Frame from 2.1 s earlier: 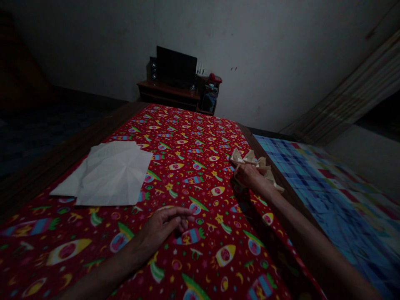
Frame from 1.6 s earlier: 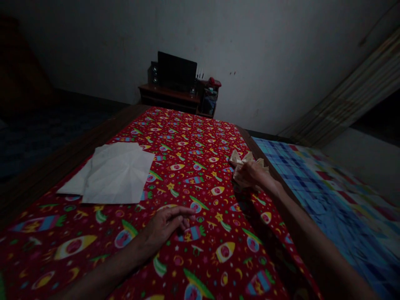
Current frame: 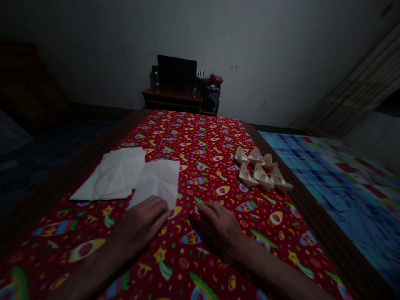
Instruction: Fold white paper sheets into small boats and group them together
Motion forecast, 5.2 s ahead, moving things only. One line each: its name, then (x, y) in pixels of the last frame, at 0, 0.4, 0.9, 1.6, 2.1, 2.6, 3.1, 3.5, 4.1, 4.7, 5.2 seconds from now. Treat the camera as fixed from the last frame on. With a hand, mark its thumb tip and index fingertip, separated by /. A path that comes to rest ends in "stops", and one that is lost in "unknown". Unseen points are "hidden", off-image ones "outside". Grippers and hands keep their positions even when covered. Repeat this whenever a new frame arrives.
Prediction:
white paper sheet: (157, 183) (192, 199) (193, 202) (194, 210) (194, 199) stops
left hand: (168, 212)/(168, 216) (186, 248)/(195, 215) (178, 222)/(184, 223) (178, 224)/(189, 219) (176, 204)/(171, 214) (175, 199)/(175, 183) (172, 202)/(185, 195) (200, 230)/(207, 208) (199, 231)/(208, 214) (186, 234)/(195, 213) (178, 221)/(186, 204)
right hand: (203, 223)/(197, 210) (207, 223)/(194, 221) (217, 221)/(209, 221) (211, 229)/(202, 225) (214, 205)/(216, 214) (212, 200)/(216, 209) (211, 199)/(215, 207) (212, 200)/(216, 208) (212, 200)/(214, 204) (206, 239)/(201, 211) (196, 226)/(188, 214)

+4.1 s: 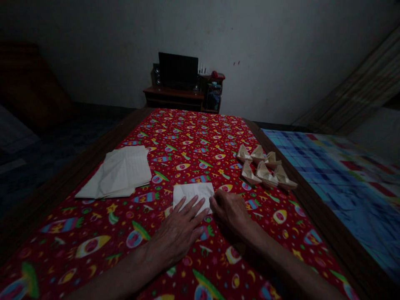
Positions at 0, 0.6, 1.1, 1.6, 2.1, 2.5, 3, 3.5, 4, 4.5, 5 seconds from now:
white paper sheet: (193, 197) (195, 198) (195, 197) (197, 196) (199, 209) (200, 207) (200, 202) stops
left hand: (202, 229)/(210, 213) (188, 232)/(198, 211) (181, 219)/(188, 202) (177, 210)/(189, 194) (186, 218)/(193, 213) (187, 224)/(191, 223) (187, 201)/(188, 184) (190, 199)/(192, 193) (206, 230)/(215, 210) (202, 230)/(209, 213) (196, 232)/(204, 214)
right hand: (214, 198)/(217, 202) (209, 237)/(204, 209) (199, 224)/(190, 212) (194, 219)/(188, 212) (208, 220)/(203, 218) (216, 224)/(209, 224) (215, 203)/(215, 210) (215, 200)/(218, 208) (215, 200)/(218, 209) (212, 224)/(204, 208) (210, 232)/(204, 212)

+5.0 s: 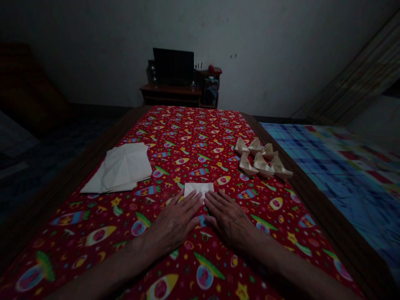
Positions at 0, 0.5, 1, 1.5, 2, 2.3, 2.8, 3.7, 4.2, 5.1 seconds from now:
white paper sheet: (199, 192) (199, 194) (198, 198) (205, 184) (201, 188) stops
left hand: (196, 221)/(203, 203) (188, 204)/(193, 202) (186, 201)/(193, 197) (194, 198)/(200, 191) (192, 205)/(190, 210) (192, 198)/(188, 203) (191, 198)/(187, 202) (193, 208)/(200, 201) (186, 215)/(208, 203) (187, 208)/(196, 199)
right hand: (210, 220)/(204, 202) (213, 197)/(216, 194) (210, 202)/(209, 202) (210, 203)/(207, 204) (207, 207)/(207, 211) (208, 202)/(210, 206) (207, 200)/(210, 203) (211, 212)/(207, 208) (214, 215)/(211, 214) (216, 188)/(213, 179)

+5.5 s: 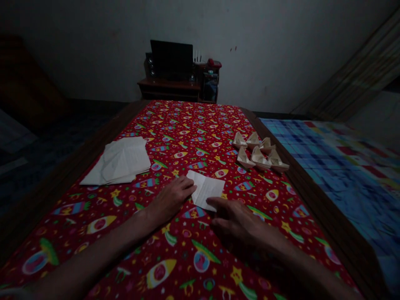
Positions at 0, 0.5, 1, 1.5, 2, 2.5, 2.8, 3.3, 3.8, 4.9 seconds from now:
left hand: (191, 194)/(199, 189) (188, 200)/(201, 192) (196, 187)/(195, 186) (197, 186)/(195, 186) (197, 188)/(196, 181) (199, 186)/(197, 186) (199, 185)/(197, 186) (198, 186)/(198, 178) (197, 184)/(196, 160) (189, 213)/(200, 201)
right hand: (216, 218)/(209, 206) (213, 209)/(206, 206) (212, 210)/(205, 206) (213, 211)/(205, 207) (207, 213)/(201, 199) (205, 209)/(200, 197) (206, 208)/(200, 197) (206, 206)/(199, 189) (204, 204)/(202, 192) (204, 202)/(203, 194)

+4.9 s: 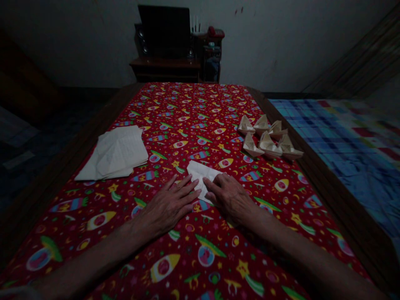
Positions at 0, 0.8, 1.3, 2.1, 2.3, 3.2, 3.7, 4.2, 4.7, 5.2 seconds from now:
left hand: (192, 207)/(202, 193) (196, 201)/(204, 184) (196, 200)/(204, 185) (195, 203)/(205, 190) (197, 206)/(206, 193) (200, 210)/(208, 193) (204, 188)/(209, 184) (204, 183)/(206, 166) (204, 182)/(204, 168) (203, 177)/(203, 175)
right hand: (207, 194)/(206, 186) (215, 214)/(209, 197) (217, 201)/(211, 200) (207, 180)/(212, 184) (207, 181)/(212, 184) (221, 212)/(212, 191) (217, 189)/(217, 188) (217, 182)/(223, 178) (217, 182)/(221, 175) (218, 181)/(216, 183)

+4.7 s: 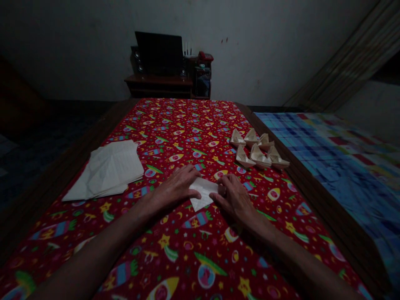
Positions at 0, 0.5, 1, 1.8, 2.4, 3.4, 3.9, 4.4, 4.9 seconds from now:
white paper sheet: (204, 192) (202, 194) (202, 192) (202, 192) (202, 191) (198, 193) (197, 187) stops
left hand: (200, 195)/(200, 180) (199, 190)/(199, 188) (187, 196)/(198, 190) (183, 195)/(188, 185) (193, 189)/(194, 178) (184, 199)/(187, 200) (183, 191)/(180, 197) (182, 190)/(180, 189) (200, 215)/(207, 195)
right hand: (214, 194)/(217, 188) (214, 194)/(213, 196) (213, 208)/(210, 199) (215, 208)/(212, 205) (215, 199)/(217, 176) (214, 199)/(211, 196) (213, 190)/(216, 196) stops

